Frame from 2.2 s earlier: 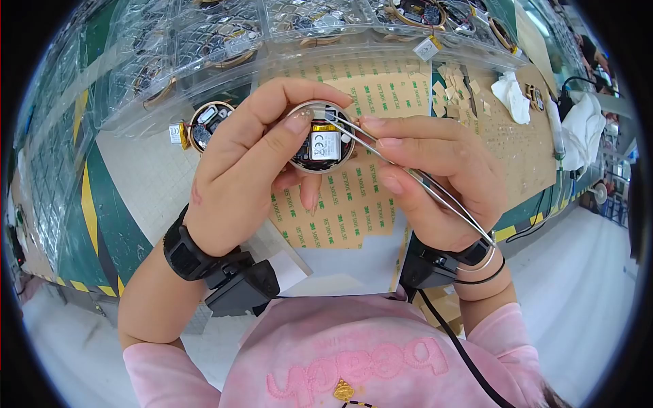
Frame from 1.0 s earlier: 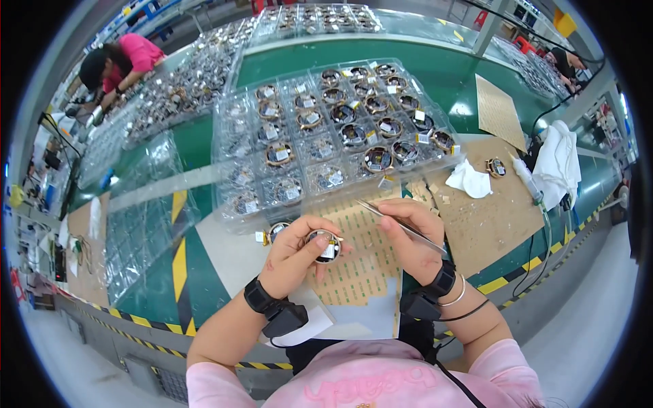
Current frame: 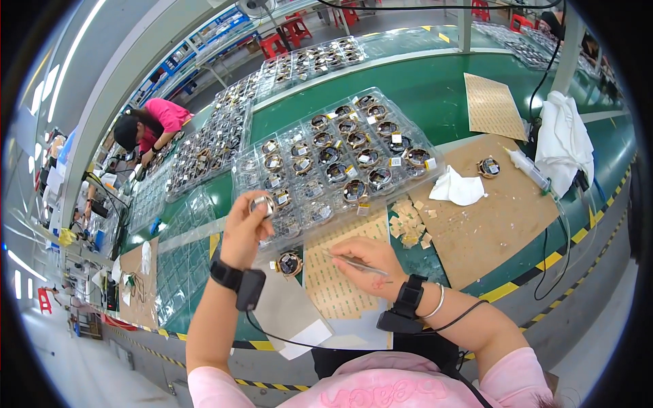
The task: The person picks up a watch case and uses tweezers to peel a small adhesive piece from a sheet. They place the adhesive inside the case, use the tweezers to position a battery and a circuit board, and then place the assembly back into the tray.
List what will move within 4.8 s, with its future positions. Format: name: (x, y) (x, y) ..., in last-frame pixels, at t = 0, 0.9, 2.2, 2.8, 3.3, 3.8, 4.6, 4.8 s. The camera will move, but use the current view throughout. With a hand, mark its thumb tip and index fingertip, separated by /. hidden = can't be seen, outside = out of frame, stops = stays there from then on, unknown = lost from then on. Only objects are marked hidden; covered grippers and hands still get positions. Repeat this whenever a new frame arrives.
metal tweezers: (359, 265) (351, 243) (357, 260) (339, 266) (334, 256) (337, 259) (338, 257) (341, 252)
round gold watch case with battery: (261, 205) (291, 137) stops
round gold watch case with battery: (303, 165) (303, 165) (296, 175) (328, 250) (333, 258) stops
left hand: (265, 207)/(265, 194) (282, 128)/(280, 127) (299, 162)/(298, 155) (314, 253)/(310, 230) (313, 256)/(309, 235) (314, 258)/(313, 239) stops
right hand: (338, 261)/(336, 249) (332, 240)/(328, 230) (337, 259)/(336, 252) (326, 249)/(315, 245) (317, 254)/(315, 246) stops

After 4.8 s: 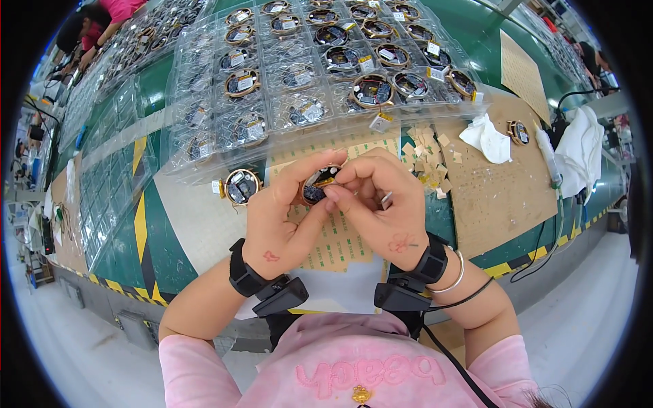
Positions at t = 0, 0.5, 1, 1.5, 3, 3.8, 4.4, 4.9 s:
metal tweezers: (386, 199) (382, 217) (385, 202) (389, 196) (388, 197) (366, 208) (363, 202) (377, 206)
left hand: (327, 199)/(330, 151) (323, 201)/(329, 149) (323, 200)/(326, 148) (313, 198)/(326, 163) (312, 195)/(325, 154) (310, 186)/(315, 143) (314, 186)/(323, 145) (312, 185)/(321, 147)

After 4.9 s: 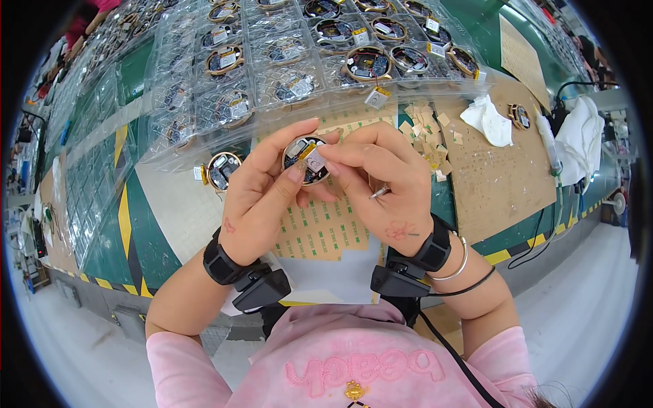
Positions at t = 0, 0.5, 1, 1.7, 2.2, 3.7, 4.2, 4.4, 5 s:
metal tweezers: (377, 191) (374, 160) (397, 159) (395, 187) (418, 171) (451, 131) (379, 191) (373, 215) (373, 223)
round gold watch case with battery: (307, 160) (322, 160) (330, 169) (337, 143) (359, 136) (374, 138) (311, 149) (313, 152) (308, 168)
left hand: (298, 167)/(309, 121) (313, 170)/(324, 127) (328, 189)/(343, 132) (336, 172)/(337, 108) (356, 163)/(361, 106) (366, 171)/(370, 99) (315, 184)/(321, 105) (315, 186)/(319, 107) (309, 198)/(318, 119)
right hand: (338, 165)/(326, 149) (351, 158)/(347, 138) (350, 163)/(356, 129) (367, 155)/(370, 137) (376, 154)/(378, 133) (400, 151)/(393, 133) (346, 172)/(334, 143) (350, 179)/(331, 152) (352, 181)/(326, 163)

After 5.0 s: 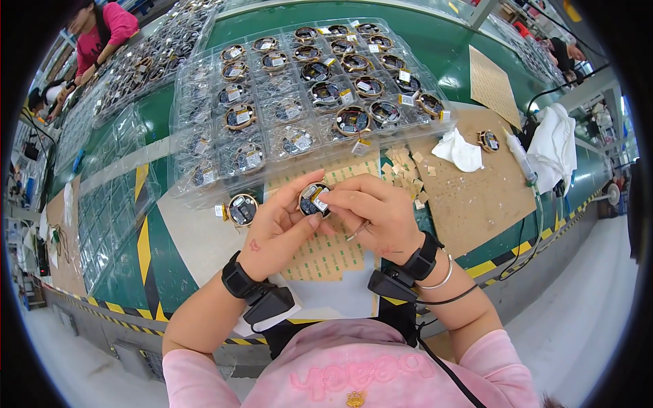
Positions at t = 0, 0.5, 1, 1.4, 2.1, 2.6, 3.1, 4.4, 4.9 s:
metal tweezers: (356, 231) (353, 233) (319, 295) (337, 253) (358, 202) (357, 197) (354, 196) (348, 203) (340, 195)
round gold watch case with battery: (315, 201) (306, 198) (328, 199) (320, 199) (317, 207) (319, 206) (325, 213) (328, 227) (324, 218)
left hand: (316, 220)/(319, 171) (310, 221)/(313, 173) (271, 270)/(274, 202) (293, 236)/(297, 191) (313, 210)/(321, 183) (313, 214)/(320, 185) (323, 228)/(324, 184) (327, 243)/(327, 193) (320, 236)/(322, 189)
right hand: (342, 207)/(326, 197) (338, 211)/(324, 201) (304, 256)/(268, 253) (322, 227)/(299, 222) (334, 206)/(336, 191) (333, 207)/(334, 188) (327, 214)/(334, 209) (322, 224)/(320, 215) (316, 217)/(310, 201)

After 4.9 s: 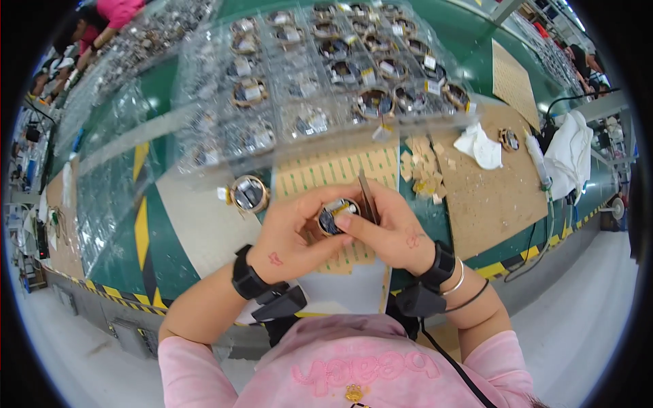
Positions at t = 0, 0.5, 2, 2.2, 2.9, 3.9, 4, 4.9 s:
metal tweezers: (368, 200) hidden (443, 304) (477, 310) (533, 279) (471, 234) (438, 228) (372, 235)
round gold watch case with battery: (339, 216) (323, 208) (292, 67) stops
round gold watch case with battery: (374, 104) (374, 104) (374, 104) (374, 104) (350, 96) (344, 213) (341, 213) (327, 222)
left hand: (344, 245)/(350, 193) (374, 275)/(379, 214) (345, 254)/(349, 224) (454, 168)/(445, 147) (541, 151)/(522, 125) (382, 272)/(381, 218) (367, 256)/(368, 204) (338, 223)/(338, 191)
right hand: (341, 224)/(334, 204) (386, 248)/(373, 237) (442, 282)/(411, 311) (476, 290)/(442, 328) (539, 260)/(516, 302) (442, 243)/(458, 229) (405, 237)/(421, 223) (351, 233)/(346, 214)

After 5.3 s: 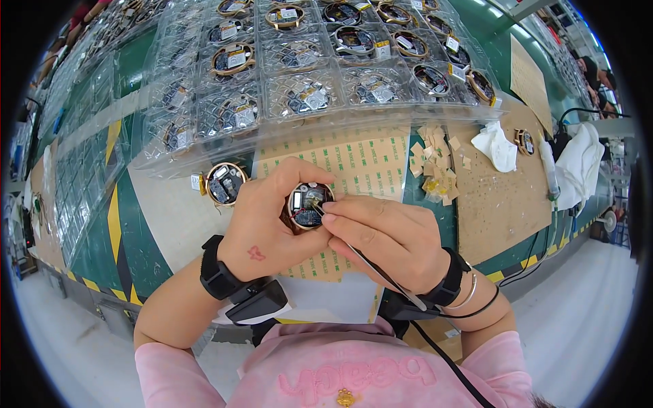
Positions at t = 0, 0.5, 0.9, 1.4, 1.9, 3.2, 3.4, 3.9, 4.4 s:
metal tweezers: (371, 260) (372, 270) (375, 265) (369, 270) (369, 276) (381, 244) (393, 233) (371, 262) (372, 255)
round gold watch case with battery: (310, 205) (309, 206) (308, 210) (308, 212) (304, 214) (307, 218) (305, 217) (308, 218) (304, 223)
left hand: (325, 222)/(325, 179) (326, 227)/(321, 181) (327, 228)/(322, 183) (331, 233)/(318, 186) (327, 238)/(313, 188) (328, 239)/(312, 193) (326, 241)/(311, 195) (328, 238)/(313, 195) (323, 243)/(307, 196)
right hand: (342, 240)/(336, 220) (342, 241)/(332, 224) (343, 243)/(334, 225) (339, 242)/(326, 228) (338, 243)/(324, 230) (348, 244)/(332, 219) (359, 235)/(342, 209) (338, 250)/(323, 231) (339, 251)/(329, 230)

